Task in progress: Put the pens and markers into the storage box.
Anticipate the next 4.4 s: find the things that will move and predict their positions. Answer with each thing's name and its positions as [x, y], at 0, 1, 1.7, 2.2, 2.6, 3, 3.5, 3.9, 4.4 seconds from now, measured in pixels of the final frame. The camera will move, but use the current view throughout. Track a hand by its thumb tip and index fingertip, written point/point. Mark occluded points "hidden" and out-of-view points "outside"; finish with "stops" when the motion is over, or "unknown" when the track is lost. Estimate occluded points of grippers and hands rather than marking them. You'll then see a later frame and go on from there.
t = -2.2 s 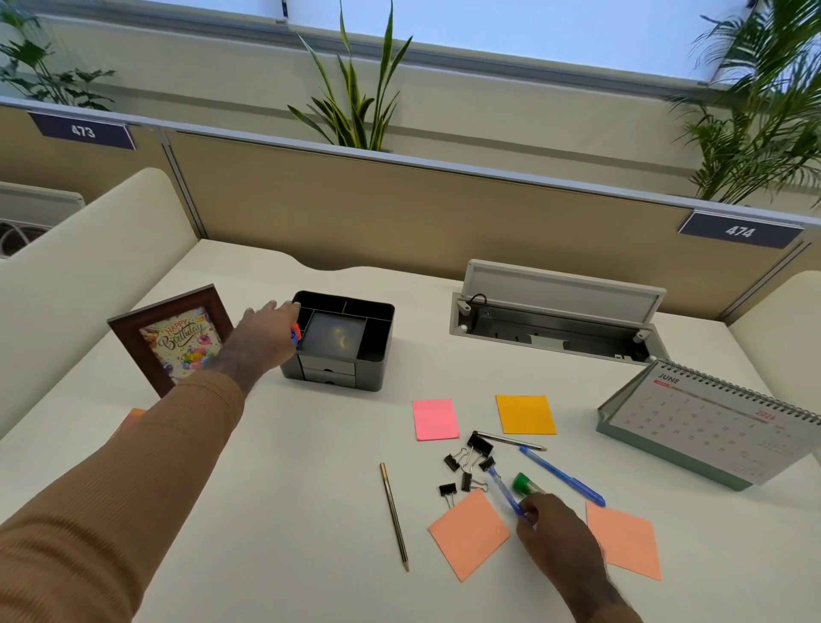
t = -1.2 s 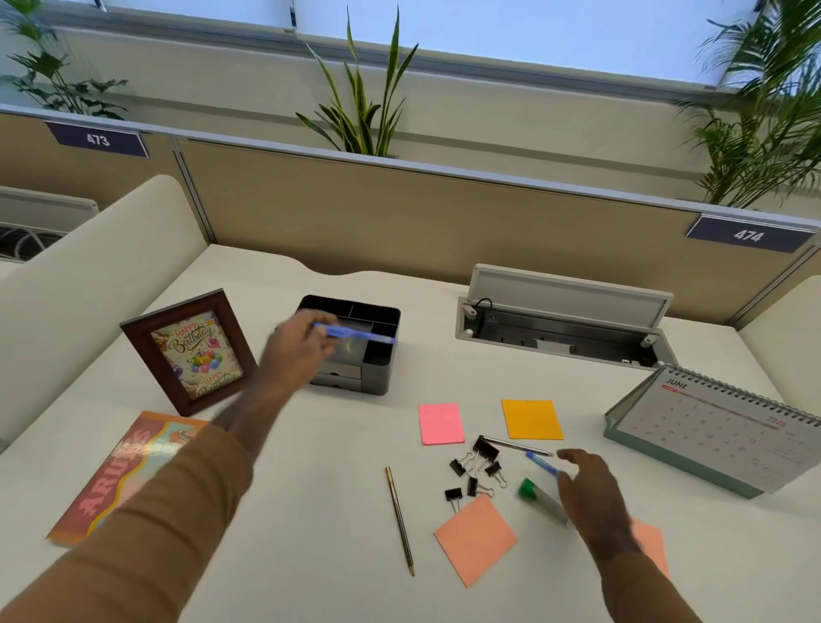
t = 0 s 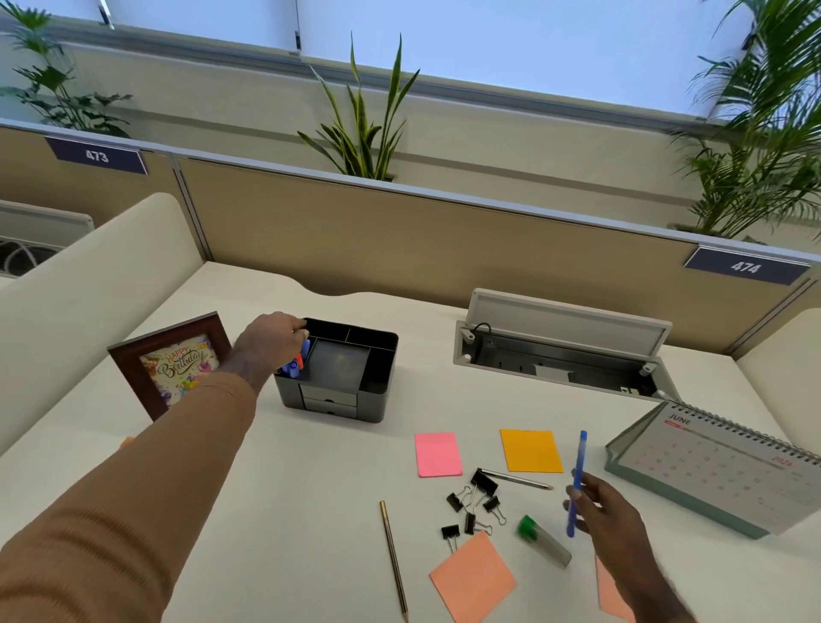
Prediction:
blue pen: [577, 483] [339, 349] [295, 354] [305, 350] [305, 350] [305, 350] [305, 350] hidden hidden
black and gold pencil: [394, 560] [394, 560] [394, 560] [394, 560] [391, 543] [469, 493] [472, 474] [351, 359] [305, 321]
left hand: [301, 328]/[299, 323] [308, 342]/[310, 339] [282, 335]/[284, 336] [284, 362]/[283, 355] [279, 329]/[288, 317] [391, 434]/[396, 411] [413, 473]/[419, 467] [320, 355]/[324, 348] [286, 305]/[294, 301]
right hand: [577, 495]/[571, 480] [520, 486]/[521, 471] [590, 535]/[580, 514] [423, 579]/[412, 561] [404, 570]/[402, 550] [444, 497]/[443, 492] [447, 482]/[452, 462] [539, 495]/[526, 481] [541, 515]/[537, 504]

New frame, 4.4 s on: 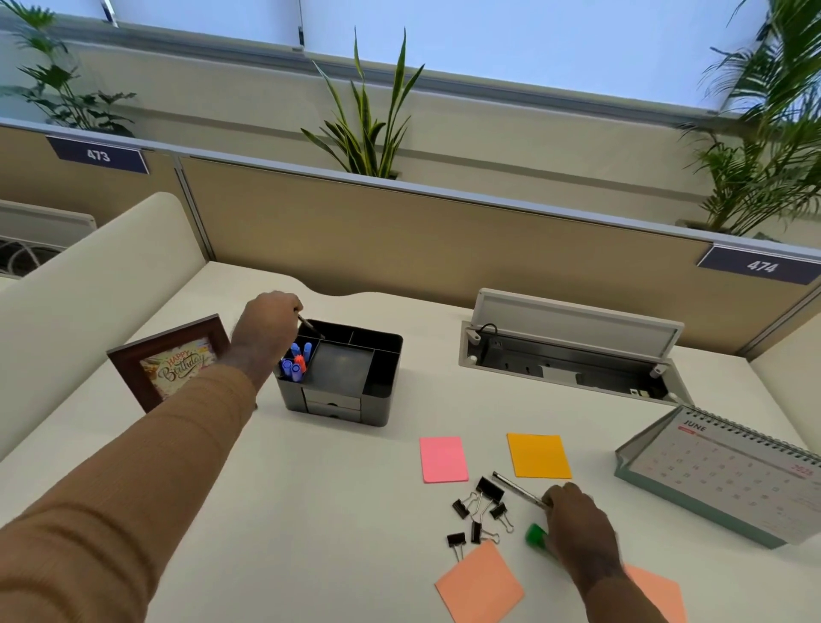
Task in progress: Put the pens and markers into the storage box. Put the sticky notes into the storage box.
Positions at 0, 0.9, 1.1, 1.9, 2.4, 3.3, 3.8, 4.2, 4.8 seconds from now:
black and gold pencil: [308, 324] hidden hidden [349, 337] stops
silver and black pencil: [523, 492] [539, 444] [511, 441] [345, 314] [337, 330] hidden hidden hidden hidden
yellow sticky note pad: [539, 456] [539, 456] [539, 456] [539, 456] [539, 456] [528, 462] [538, 478] [539, 492] [539, 487]
left hand: [288, 307]/[296, 303] [355, 331]/[356, 322] [389, 353]/[394, 341] [321, 311]/[324, 304] [316, 329]/[330, 327] [336, 336]/[348, 332] [338, 336]/[349, 311] [367, 355]/[380, 329] [404, 392]/[414, 362]
right hand: [549, 522]/[545, 511] [545, 486]/[541, 473] [512, 476]/[509, 466] [552, 478]/[552, 462] [493, 510]/[487, 484] [533, 485]/[536, 434] [531, 504]/[551, 462] [549, 488]/[554, 466] [543, 480]/[547, 480]

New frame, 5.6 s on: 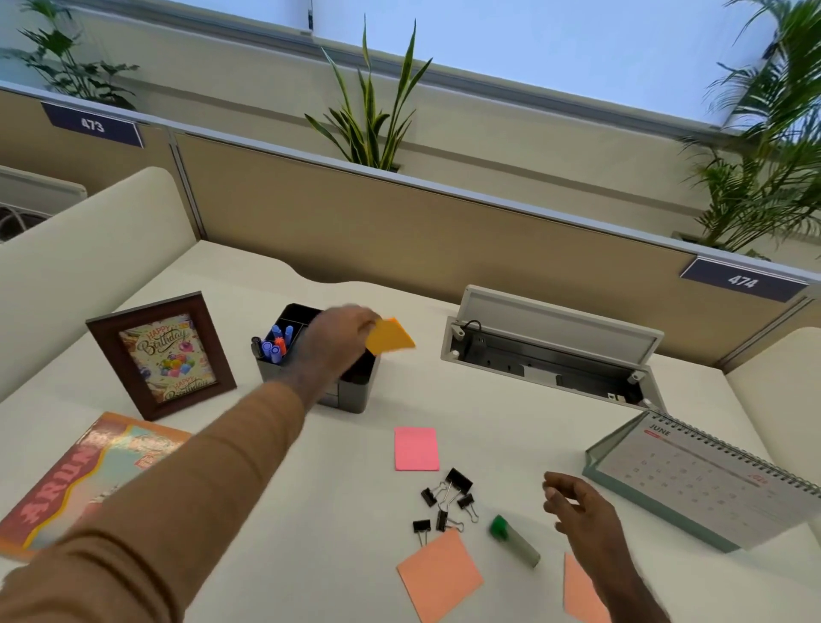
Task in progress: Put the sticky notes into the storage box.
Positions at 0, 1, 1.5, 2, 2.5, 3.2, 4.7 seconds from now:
yellow sticky note pad: [387, 337] [372, 339] [366, 336] stops
peach sticky note pad: [581, 591] [586, 577] [587, 588] [593, 593] [444, 583] [376, 376] [374, 336]
left hand: [368, 318]/[375, 316] [348, 331]/[356, 338] [355, 326]/[371, 313] [403, 440]/[426, 417] [445, 525]/[458, 499] [337, 351]/[343, 345] [348, 328]/[354, 331]
right hand: [551, 493]/[545, 479] [584, 608]/[593, 539] [581, 616]/[591, 574] [590, 595]/[603, 584] [472, 562]/[481, 526] outside/[451, 588] [463, 572]/[476, 524]

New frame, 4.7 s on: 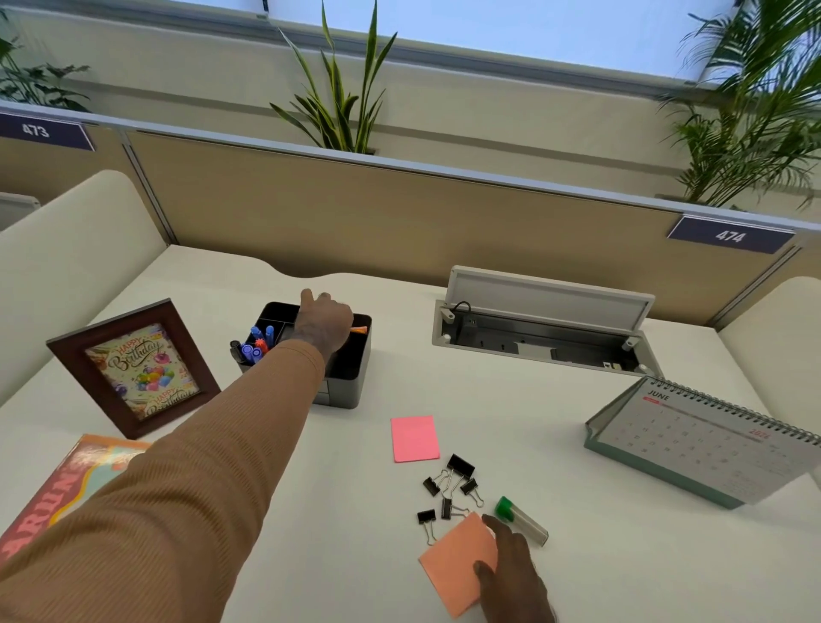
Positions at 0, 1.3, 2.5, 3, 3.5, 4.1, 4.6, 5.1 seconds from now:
peach sticky note pad: [459, 563] [346, 310] [350, 312] [353, 307] [358, 321] [351, 320] stops
pink sticky note pad: [414, 438] [414, 438] [411, 436] [409, 440] [409, 442] [419, 413] [388, 353] [357, 320]
left hand: [332, 322]/[339, 325] [331, 290]/[342, 288] [342, 294]/[349, 289] [342, 281]/[353, 283] [343, 318]/[351, 311] [400, 354]/[393, 370] [374, 342]/[381, 344] [342, 306]/[351, 305]
right hand: [472, 558]/[481, 509] [429, 467]/[426, 441] [419, 458]/[420, 414] [419, 458]/[418, 409] [422, 477]/[420, 439] [414, 428]/[421, 407] [428, 411]/[445, 375] [494, 437]/[497, 410]

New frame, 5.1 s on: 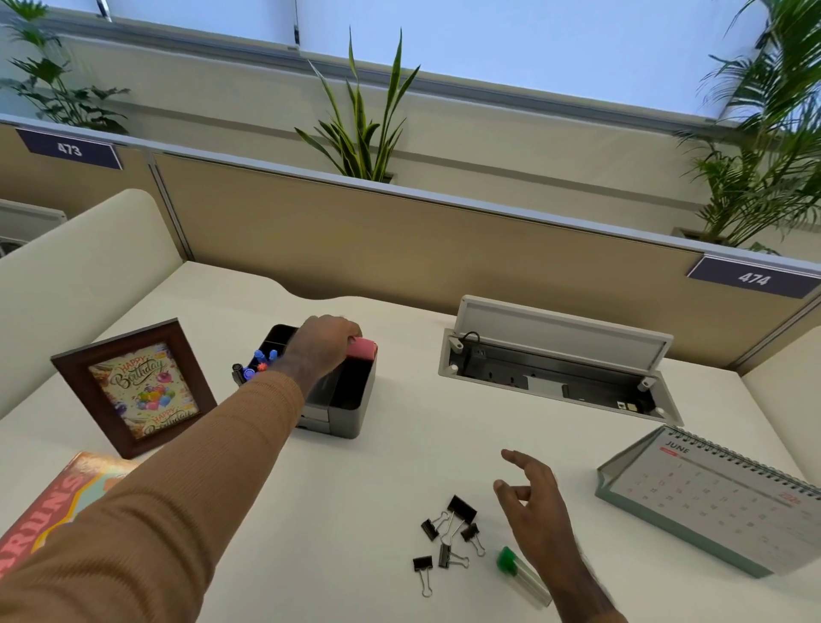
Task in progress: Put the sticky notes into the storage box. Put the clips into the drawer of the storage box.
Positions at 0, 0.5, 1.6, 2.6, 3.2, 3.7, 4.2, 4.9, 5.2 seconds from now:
clear tube with green cap: [523, 575] [512, 562] [454, 496] hidden hidden hidden hidden hidden hidden
translucent storage box drawer: [314, 414] [314, 414] [314, 414] [314, 414] [314, 414] [288, 425] [288, 440] [280, 454] [288, 461]
left hand: [348, 334]/[356, 333] [342, 351]/[349, 348] [437, 491]/[436, 471] [345, 393]/[347, 391] [294, 433]/[299, 427] [303, 413]/[308, 417] [297, 418]/[302, 435] [282, 448]/[287, 462] [273, 453]/[279, 480]
right hand: [498, 482]/[502, 452] [506, 563]/[507, 527] [462, 512]/[466, 488] [542, 546]/[541, 527] [535, 550]/[530, 531] [539, 559]/[531, 541] [489, 565]/[489, 536] [465, 512]/[462, 499] [466, 509]/[465, 499]

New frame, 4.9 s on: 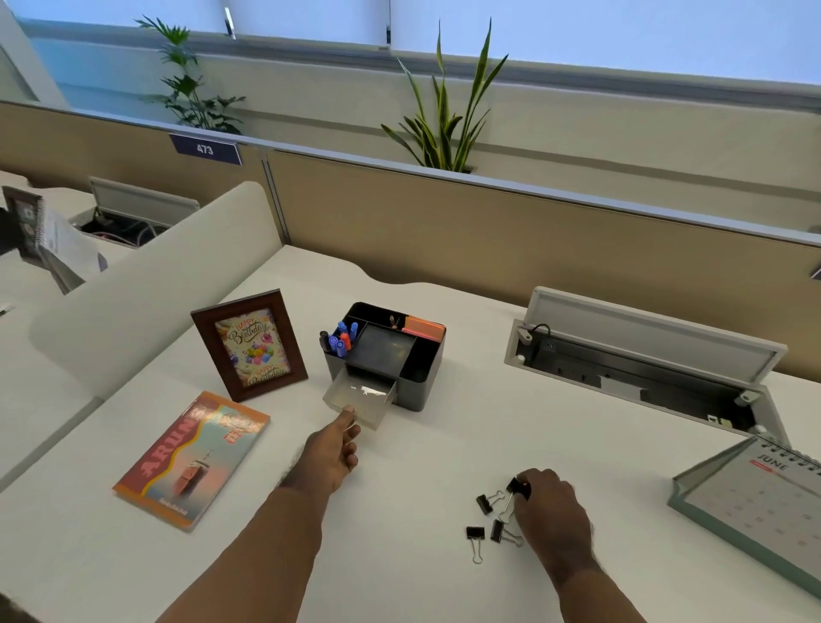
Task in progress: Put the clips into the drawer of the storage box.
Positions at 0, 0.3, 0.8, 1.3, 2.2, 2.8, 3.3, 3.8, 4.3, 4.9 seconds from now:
large black binder clip: [518, 487] [521, 485] [519, 480] [487, 505] [355, 393] [372, 396] [373, 400] [373, 400] [373, 400] hidden
small black binder clip: [498, 530] [498, 530] [498, 530] [498, 530] [503, 530] [519, 523] [506, 492] [437, 456] [357, 389] hidden
small black binder clip: [525, 514] [525, 514] [525, 514] hidden hidden hidden hidden hidden [546, 533] [560, 525]
left hand: [357, 407]/[360, 421] [349, 411]/[353, 435] [428, 488]/[433, 488] [473, 497]/[479, 498] [350, 397]/[353, 380] [367, 404]/[364, 394] [418, 420]/[425, 415] [428, 463]/[436, 451] [356, 386]/[359, 379] [373, 388]/[376, 388]
right hand: [521, 492]/[519, 480] [522, 490]/[522, 481] [525, 484]/[524, 471] [498, 505]/[498, 486] [496, 540]/[503, 528] [515, 532]/[514, 525] [514, 506]/[513, 486] [523, 498]/[517, 481] [551, 538]/[540, 524] [550, 532]/[546, 518]

